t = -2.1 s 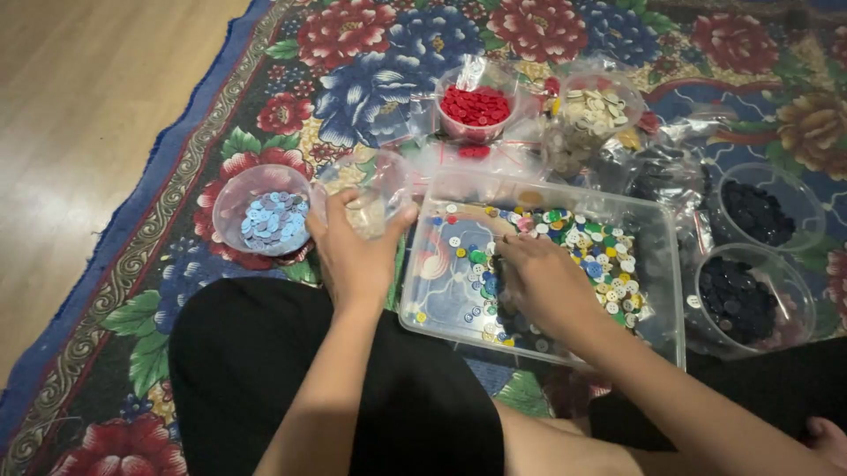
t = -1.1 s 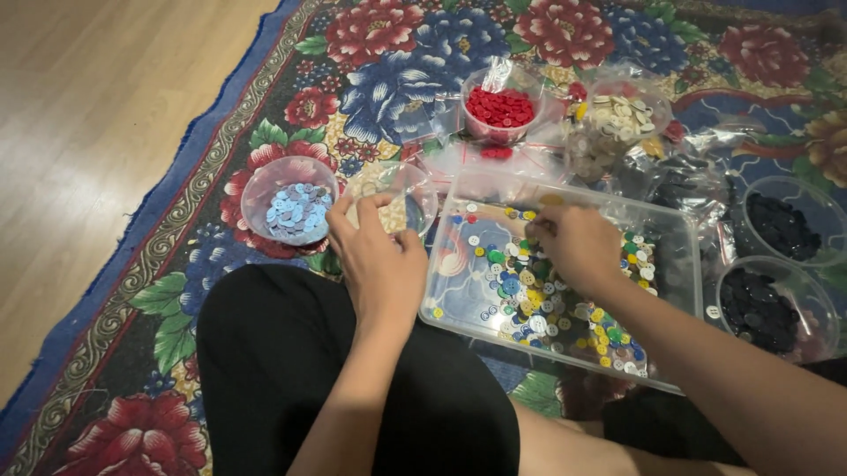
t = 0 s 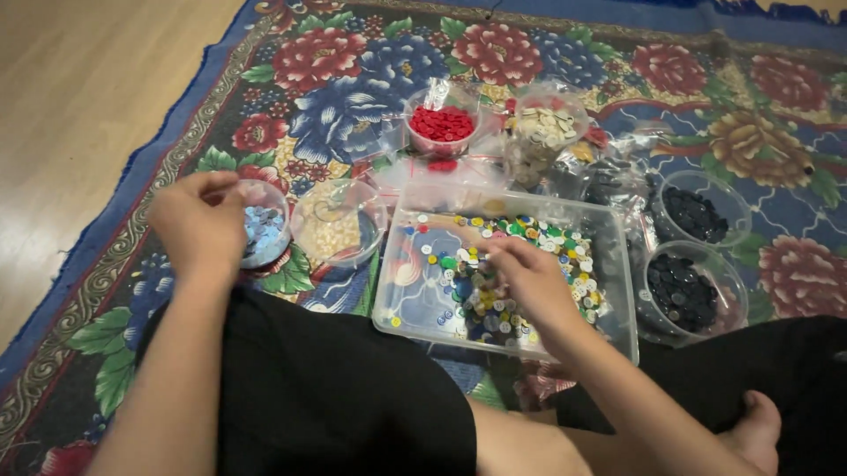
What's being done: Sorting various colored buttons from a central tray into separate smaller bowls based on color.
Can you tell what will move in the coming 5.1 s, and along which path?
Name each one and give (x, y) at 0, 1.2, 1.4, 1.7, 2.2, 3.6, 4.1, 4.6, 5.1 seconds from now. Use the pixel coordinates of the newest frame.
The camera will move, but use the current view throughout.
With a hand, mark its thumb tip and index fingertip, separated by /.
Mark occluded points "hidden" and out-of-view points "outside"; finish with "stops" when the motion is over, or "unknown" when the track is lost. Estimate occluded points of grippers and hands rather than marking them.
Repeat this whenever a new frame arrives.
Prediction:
clear round plastic bowl: (339, 222) (339, 222) (339, 222) (339, 222) (339, 222) (341, 252) (349, 258) stops
pair of white buttons: hidden hidden hidden hidden hidden hidden hidden (464, 245) (399, 252)
left hand: (241, 196)/(234, 183) (492, 294)/(494, 264) (483, 294)/(487, 272) (476, 304)/(478, 280) (476, 299)/(484, 280) (425, 234)/(395, 223) (448, 252)/(448, 230) (468, 252)/(470, 233) (338, 264)/(355, 258)
right hand: (494, 255)/(478, 249) (574, 288)/(560, 265) (583, 289)/(571, 270) (545, 315)/(529, 304) (551, 277)/(554, 246) (539, 244)/(541, 227) (553, 229)/(552, 230) (471, 241)/(461, 237) (545, 248)/(536, 237)

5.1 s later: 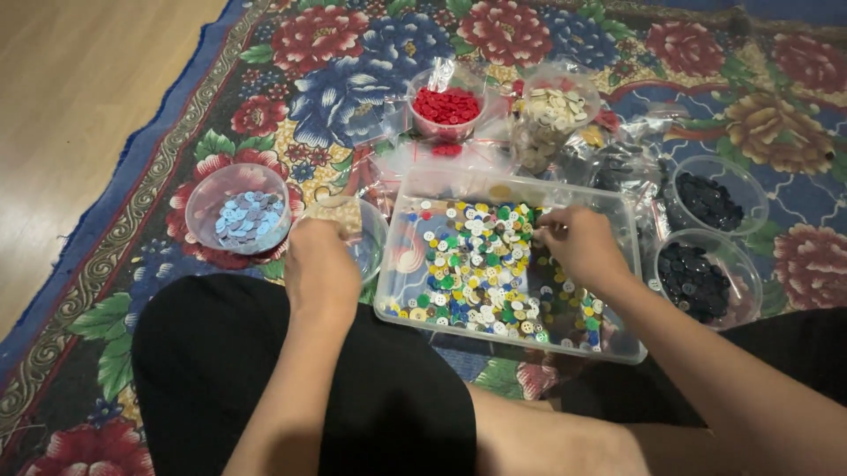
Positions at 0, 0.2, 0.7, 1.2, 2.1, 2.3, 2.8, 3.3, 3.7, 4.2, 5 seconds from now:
pair of white buttons: (398, 237) (375, 240) stops
left hand: (334, 247)/(351, 242) (348, 234)/(359, 228) (459, 239)/(470, 231) (468, 233)/(485, 227) (483, 241)/(496, 236) (469, 246)/(489, 246) (462, 257)/(461, 242) (490, 238)/(479, 235) (451, 191)/(463, 212) (464, 230)/(462, 223) (446, 191)/(457, 209)
right hand: (548, 234)/(539, 222) (543, 237)/(540, 228) (573, 229)/(569, 229) (586, 240)/(568, 248) (603, 230)/(579, 232) (602, 229)/(586, 225) (584, 312)/(572, 311) (583, 247)/(597, 268) (572, 229)/(568, 228) (568, 233)/(567, 230) (572, 208)/(575, 236)

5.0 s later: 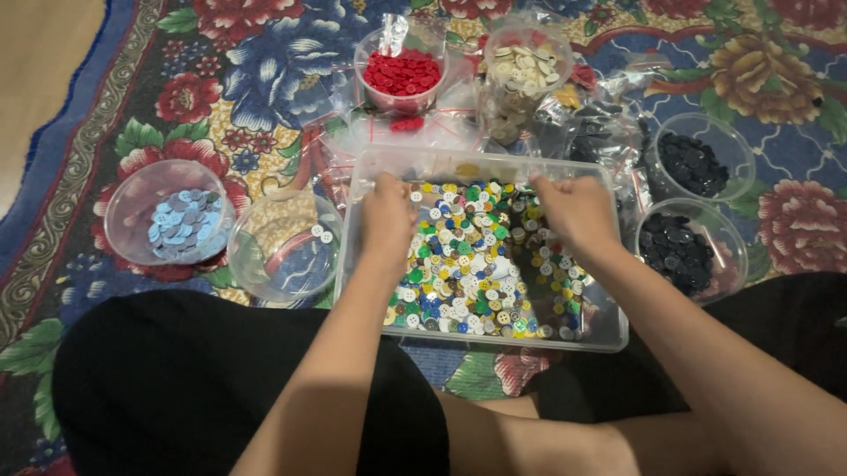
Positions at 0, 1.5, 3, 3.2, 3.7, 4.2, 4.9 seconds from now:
left hand: (393, 175)/(407, 195) (431, 201)/(428, 209) (419, 166)/(425, 184) (436, 182)/(451, 182) (449, 209)/(449, 211) (447, 217)/(442, 226) (419, 181)/(426, 194)
right hand: (536, 184)/(540, 214) (496, 241)/(489, 233) (531, 198)/(515, 204) (562, 180)/(559, 209) (550, 195)/(530, 206) (551, 198)/(550, 239) (519, 217)/(515, 206)

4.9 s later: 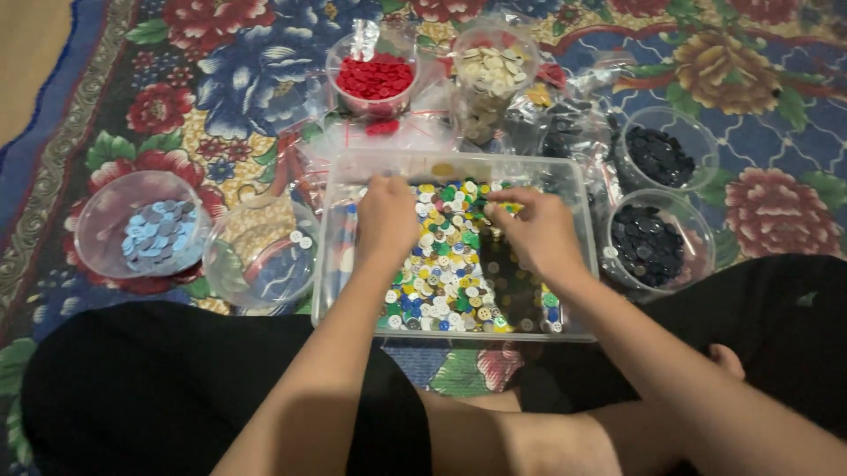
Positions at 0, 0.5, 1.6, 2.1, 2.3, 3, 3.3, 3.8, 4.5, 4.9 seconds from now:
left hand: (392, 181)/(401, 194) (385, 178)/(396, 193) (404, 218)/(413, 208) (413, 226)/(410, 226) (415, 229)/(409, 226) (254, 228)/(266, 234) (183, 213)/(218, 215) (280, 226)/(308, 209) (416, 291)/(416, 276) (419, 301)/(443, 315)
right hand: (492, 212)/(489, 202) (473, 211)/(472, 209) (491, 209)/(494, 229) (501, 229)/(513, 246) (484, 238)/(499, 256) (301, 241)/(297, 259) (228, 238)/(238, 224) (332, 222)/(335, 217) (496, 301)/(486, 277) (481, 323)/(469, 330)

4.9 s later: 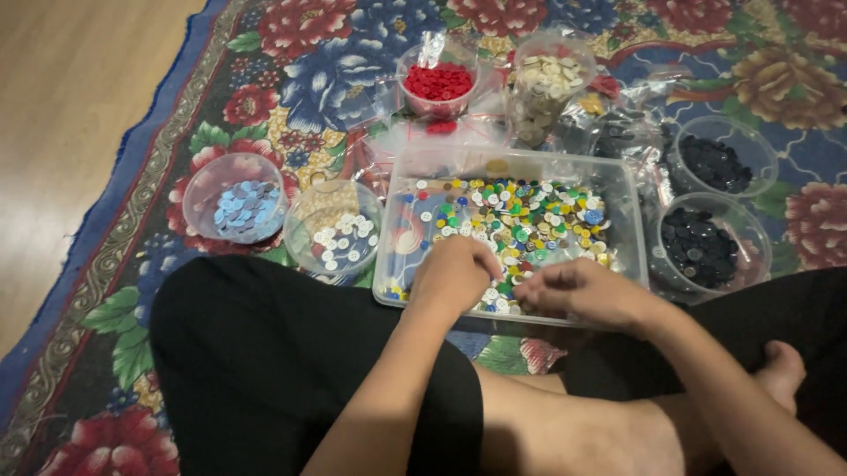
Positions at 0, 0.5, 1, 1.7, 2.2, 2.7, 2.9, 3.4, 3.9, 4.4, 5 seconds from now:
left hand: (477, 271)/(499, 284) (485, 298)/(493, 287) (489, 276)/(498, 285) (503, 289)/(505, 280) (385, 179)/(387, 169) (390, 187)/(394, 172) (454, 258)/(454, 245) (460, 263)/(475, 260) (433, 277)/(429, 274) (449, 281)/(451, 282) (475, 268)/(481, 272)
right hand: (534, 296)/(522, 303) (529, 313)/(517, 299) (536, 288)/(528, 272) (568, 243)/(546, 232) (572, 244)/(545, 234) (554, 239)/(538, 237) (540, 271)/(542, 249) (558, 277)/(552, 255) (539, 280)/(533, 261) (523, 282)/(513, 275) (552, 251)/(548, 251)

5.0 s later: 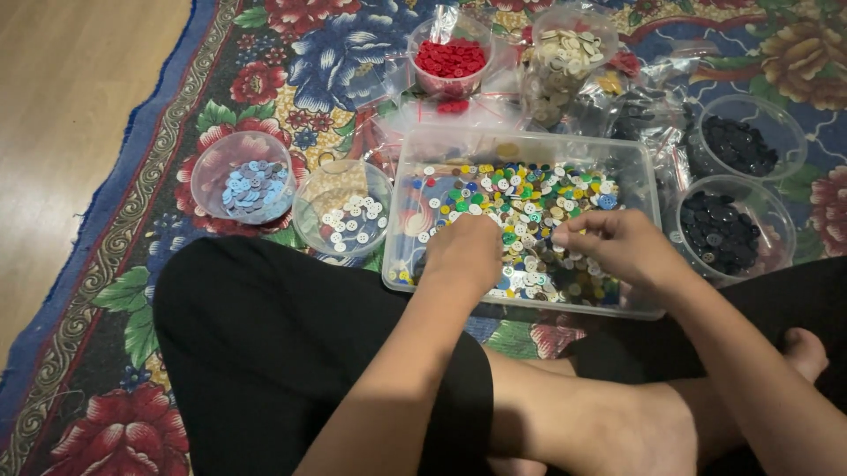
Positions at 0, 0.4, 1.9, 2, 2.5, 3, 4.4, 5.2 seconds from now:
left hand: (487, 258)/(493, 262) (486, 252)/(493, 264) (455, 265)/(452, 256) (461, 263)/(456, 260) (474, 195)/(499, 206) (489, 258)/(496, 265) (473, 216)/(466, 244) (475, 280)/(479, 279)
right hand: (567, 241)/(562, 241) (572, 209)/(575, 235) (549, 280)/(539, 274) (545, 283)/(539, 274) (592, 207)/(596, 228) (541, 285)/(534, 280) (504, 292)/(497, 283) (511, 267)/(507, 259)

